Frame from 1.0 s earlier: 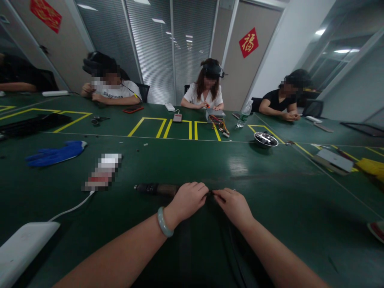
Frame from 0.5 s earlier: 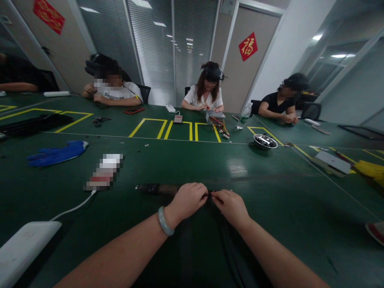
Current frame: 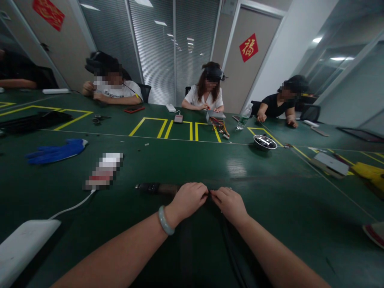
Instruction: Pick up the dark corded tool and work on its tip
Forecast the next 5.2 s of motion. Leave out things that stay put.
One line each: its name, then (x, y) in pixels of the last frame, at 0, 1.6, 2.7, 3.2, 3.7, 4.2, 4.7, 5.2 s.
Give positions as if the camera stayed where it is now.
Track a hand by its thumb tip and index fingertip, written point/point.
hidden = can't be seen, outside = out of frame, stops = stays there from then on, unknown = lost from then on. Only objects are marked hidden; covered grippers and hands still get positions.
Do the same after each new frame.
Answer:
dark corded electric screwdriver: (174, 190) (284, 184) (287, 186) (253, 186) (220, 186) (188, 186) (177, 191) (178, 193)
left hand: (206, 197)/(207, 195) (197, 207)/(200, 187) (200, 216)/(207, 197) (200, 216)/(208, 197) (200, 217)/(208, 197) (202, 215)/(213, 205) (201, 209)/(205, 185) (202, 210)/(208, 190)
right hand: (214, 195)/(211, 194) (282, 195)/(290, 185) (236, 175)/(245, 161) unknown

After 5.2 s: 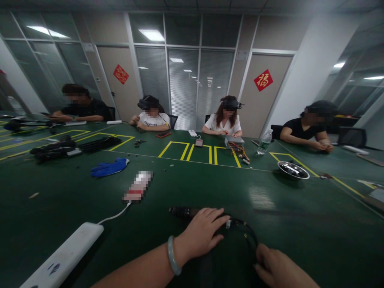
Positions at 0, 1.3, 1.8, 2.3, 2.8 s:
left hand: (224, 240)/(231, 218) (231, 230)/(232, 225) (234, 227)/(235, 224) stops
right hand: (259, 266)/(259, 267) (241, 225)/(238, 227) (246, 228)/(244, 227) (244, 229)/(241, 228) (243, 227)/(238, 218)

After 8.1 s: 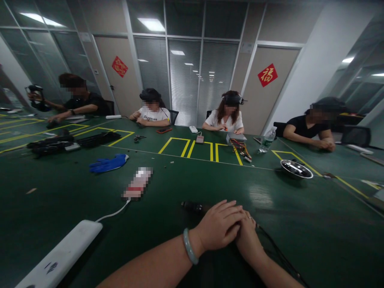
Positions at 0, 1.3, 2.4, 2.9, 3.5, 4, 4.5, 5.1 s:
dark corded electric screwdriver: (216, 213) (209, 216) (215, 215) (215, 215) (215, 214) (214, 214) stops
right hand: (236, 223)/(230, 212) (239, 230)/(238, 233) (254, 224)/(247, 220) (256, 227)/(253, 228) (254, 227)/(251, 227) (252, 227)/(250, 227) (250, 224)/(246, 225) (251, 224)/(244, 220)

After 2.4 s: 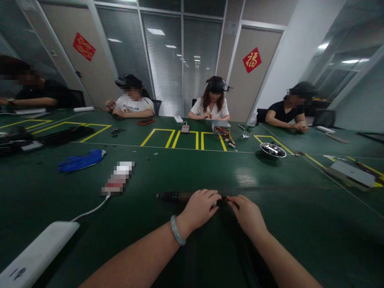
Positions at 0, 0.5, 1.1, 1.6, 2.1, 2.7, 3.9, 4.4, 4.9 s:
dark corded electric screwdriver: (190, 198) (192, 197) (191, 197) (190, 197) (189, 196) (188, 196) (204, 193) (301, 206) (301, 206)
left hand: (218, 208)/(222, 199) (222, 207)/(226, 201) (222, 204)/(224, 202) (223, 204)/(224, 202) (222, 204)/(223, 200) (221, 204)/(224, 198) (208, 236)/(216, 224) (209, 231)/(214, 208) (209, 230)/(215, 208)
right hand: (232, 201)/(227, 199) (234, 203)/(232, 204) (233, 203)/(231, 204) (231, 204)/(229, 204) (230, 202)/(226, 203) (230, 202)/(225, 199) (242, 192)/(239, 192) unknown

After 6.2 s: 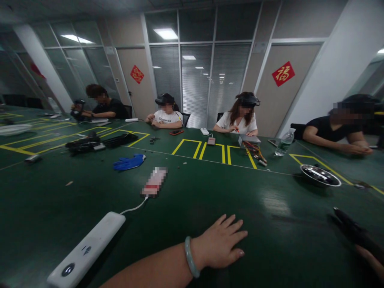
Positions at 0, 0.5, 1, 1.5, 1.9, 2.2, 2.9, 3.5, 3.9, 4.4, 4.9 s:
dark corded electric screwdriver: hidden hidden (274, 211) (223, 225) (225, 228) (226, 227) (228, 226) (226, 225) stops
left hand: (246, 256)/(251, 233) (247, 256)/(252, 233) (250, 258)/(259, 243) (244, 237)/(252, 222) (247, 249)/(251, 223) (246, 244)/(251, 226) (263, 243)/(262, 236) (261, 238)/(260, 236) (261, 238)/(259, 236) (261, 237)/(259, 236) (265, 244)/(273, 229)

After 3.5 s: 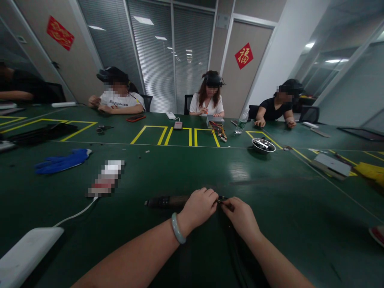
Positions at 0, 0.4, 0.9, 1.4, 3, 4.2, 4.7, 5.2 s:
dark corded electric screwdriver: (183, 202) (183, 202) (182, 202) (182, 203) (271, 188) (271, 188) (269, 184) (268, 181)
left hand: (216, 204)/(216, 202) (217, 204)/(215, 203) (216, 204)/(215, 203) (218, 208)/(224, 194) (203, 223)/(207, 201) (200, 227)/(207, 201) (202, 221)/(206, 200) (204, 222)/(208, 200)
right hand: (226, 205)/(223, 207) (225, 206)/(222, 206) (225, 204)/(221, 204) (226, 204)/(218, 199) unknown

